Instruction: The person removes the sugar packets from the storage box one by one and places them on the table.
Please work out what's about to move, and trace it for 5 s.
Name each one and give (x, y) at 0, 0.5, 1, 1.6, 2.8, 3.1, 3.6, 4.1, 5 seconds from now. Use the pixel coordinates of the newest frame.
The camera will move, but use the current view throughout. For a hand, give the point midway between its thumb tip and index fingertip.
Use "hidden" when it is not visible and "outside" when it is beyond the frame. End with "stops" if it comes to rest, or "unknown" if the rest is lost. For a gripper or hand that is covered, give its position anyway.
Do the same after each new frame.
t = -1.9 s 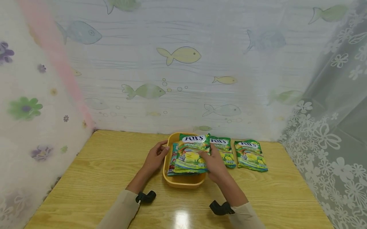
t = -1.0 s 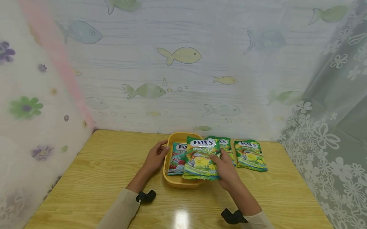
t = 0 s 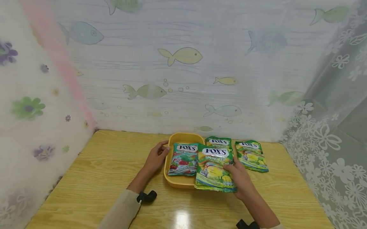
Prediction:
green and yellow Fox's candy packet: (216, 168) (223, 174) (226, 179) (227, 187) stops
right hand: (223, 159) (229, 162) (235, 164) (232, 173) (237, 173) (239, 173) (237, 169) (231, 165) (213, 154)

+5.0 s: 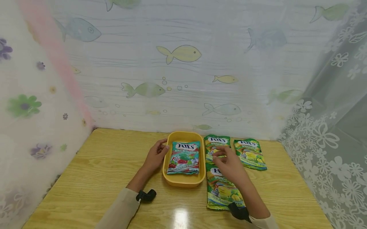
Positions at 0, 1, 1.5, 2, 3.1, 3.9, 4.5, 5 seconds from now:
right hand: (212, 152) (194, 149) (188, 150) (186, 151) (185, 154) (186, 151) stops

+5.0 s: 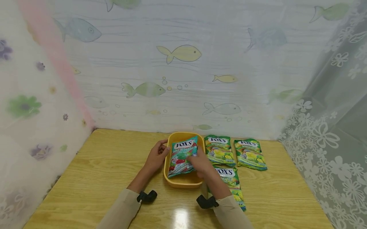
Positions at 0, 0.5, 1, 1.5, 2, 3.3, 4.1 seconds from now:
teal Fox's mint candy packet: (183, 157) (187, 155) (191, 156) (196, 157) (202, 159) (221, 166) (233, 170)
right hand: (187, 152) (192, 150) (198, 150) (206, 148) (213, 149) (230, 156) (241, 160)

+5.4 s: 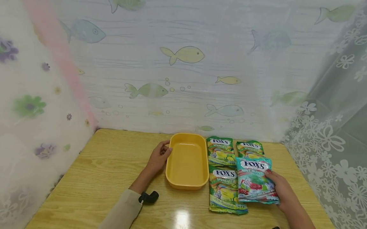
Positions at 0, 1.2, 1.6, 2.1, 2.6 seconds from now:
teal Fox's mint candy packet: (256, 180) (263, 192) stops
right hand: (263, 170) (268, 180) (274, 180) (278, 172) (260, 163)

